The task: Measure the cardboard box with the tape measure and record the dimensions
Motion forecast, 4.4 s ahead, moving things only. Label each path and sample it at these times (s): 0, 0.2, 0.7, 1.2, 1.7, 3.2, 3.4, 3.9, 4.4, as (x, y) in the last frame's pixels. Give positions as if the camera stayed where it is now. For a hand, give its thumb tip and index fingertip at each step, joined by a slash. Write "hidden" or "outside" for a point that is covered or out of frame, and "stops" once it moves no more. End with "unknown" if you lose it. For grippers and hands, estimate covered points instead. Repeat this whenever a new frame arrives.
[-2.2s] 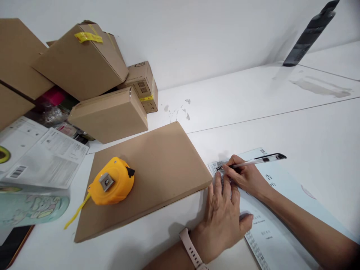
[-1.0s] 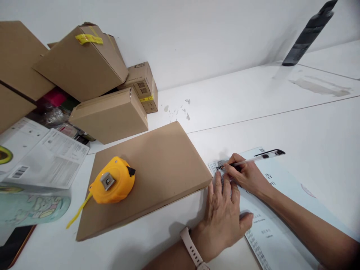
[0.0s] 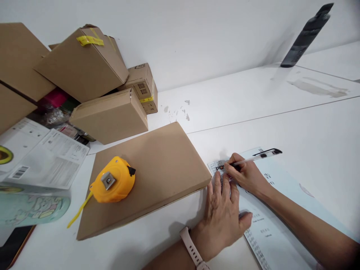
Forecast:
yellow tape measure: (112, 181) (112, 181) (112, 181) (112, 181) (112, 181) (119, 172) (132, 251) outside outside
black and clear pen: (250, 158) (250, 158) (250, 157) (252, 157) (251, 157) (233, 169) (244, 191) stops
left hand: (255, 213)/(234, 181) (254, 213)/(233, 181) (255, 213)/(234, 181) (254, 213)/(234, 182) (254, 213)/(234, 182) (127, 180)/(114, 162) outside/(120, 241) unknown
right hand: (224, 164)/(230, 170) (225, 165)/(230, 169) (224, 164)/(230, 169) (225, 164)/(231, 168) (226, 164)/(232, 168) (237, 152)/(226, 146) (256, 165)/(242, 157) unknown

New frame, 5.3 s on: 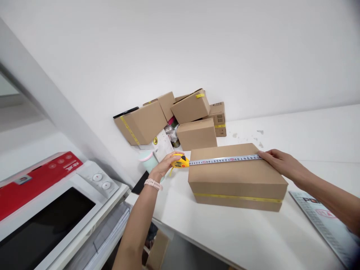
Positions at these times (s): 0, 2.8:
yellow tape measure: (181, 161) (190, 196)
flat cardboard box with yellow tape stripe: (235, 176) (251, 178)
left hand: (182, 157)/(184, 155) (182, 191)/(193, 169)
right hand: (256, 150)/(261, 158) (269, 143)/(270, 148)

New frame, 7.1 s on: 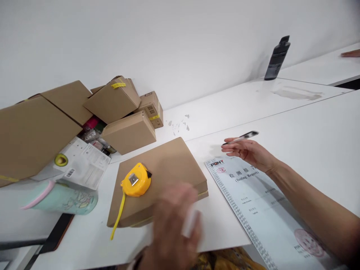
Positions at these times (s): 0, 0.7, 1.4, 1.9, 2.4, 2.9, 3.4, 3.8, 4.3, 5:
black and clear pen: (240, 139) (232, 145) (227, 145) (224, 146) (223, 146) (223, 146) (222, 145) stops
left hand: (191, 207)/(194, 190) (248, 196)/(230, 172) (246, 194)/(229, 171) stops
right hand: (231, 145)/(225, 146) (215, 154)/(219, 159) (216, 159)/(224, 163) (215, 160)/(223, 165) (216, 161)/(223, 165) (216, 160)/(223, 164) stops

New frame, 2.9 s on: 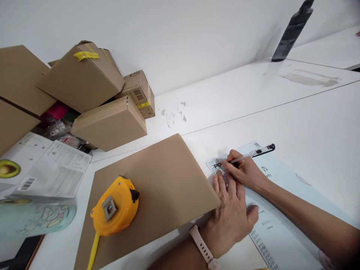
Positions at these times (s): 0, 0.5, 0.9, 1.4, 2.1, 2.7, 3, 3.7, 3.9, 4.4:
black and clear pen: (247, 156) (248, 155) (248, 155) (251, 154) (251, 154) (251, 153) (252, 153) (257, 172) (255, 175) (292, 234)
left hand: (258, 205)/(237, 175) (258, 205)/(236, 175) (258, 205)/(237, 176) (258, 205)/(236, 176) (258, 205)/(237, 176) (258, 205)/(237, 175) (258, 205)/(237, 176) (257, 204)/(236, 178) (272, 222)/(265, 204) (132, 202)/(115, 178)
right hand: (220, 161)/(229, 165) (221, 162)/(230, 166) (221, 162)/(230, 166) (223, 161)/(231, 165) (223, 161)/(231, 164) (224, 161)/(232, 164) (225, 160)/(232, 163) (235, 151)/(229, 151) (240, 153)/(225, 151) (239, 149)/(228, 142)

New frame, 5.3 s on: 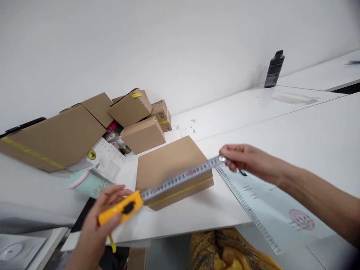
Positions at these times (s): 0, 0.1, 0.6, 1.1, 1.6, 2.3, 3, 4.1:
yellow tape measure: (122, 209) (99, 195) (106, 187) (115, 182) (113, 183) (114, 183) (136, 227) (185, 212)
left hand: (123, 208)/(123, 187) (102, 192)/(104, 182) (106, 180)/(113, 176) (116, 176)/(122, 172) (112, 177)/(121, 174) (113, 178)/(123, 174) (136, 231)/(147, 198) (168, 206)/(184, 194)
right hand: (217, 156)/(224, 163) (214, 137)/(221, 144) (193, 144)/(201, 150) (189, 146)/(192, 151) (184, 150)/(187, 151) (185, 150)/(188, 151) (172, 143)/(181, 145) (157, 148)/(165, 150)

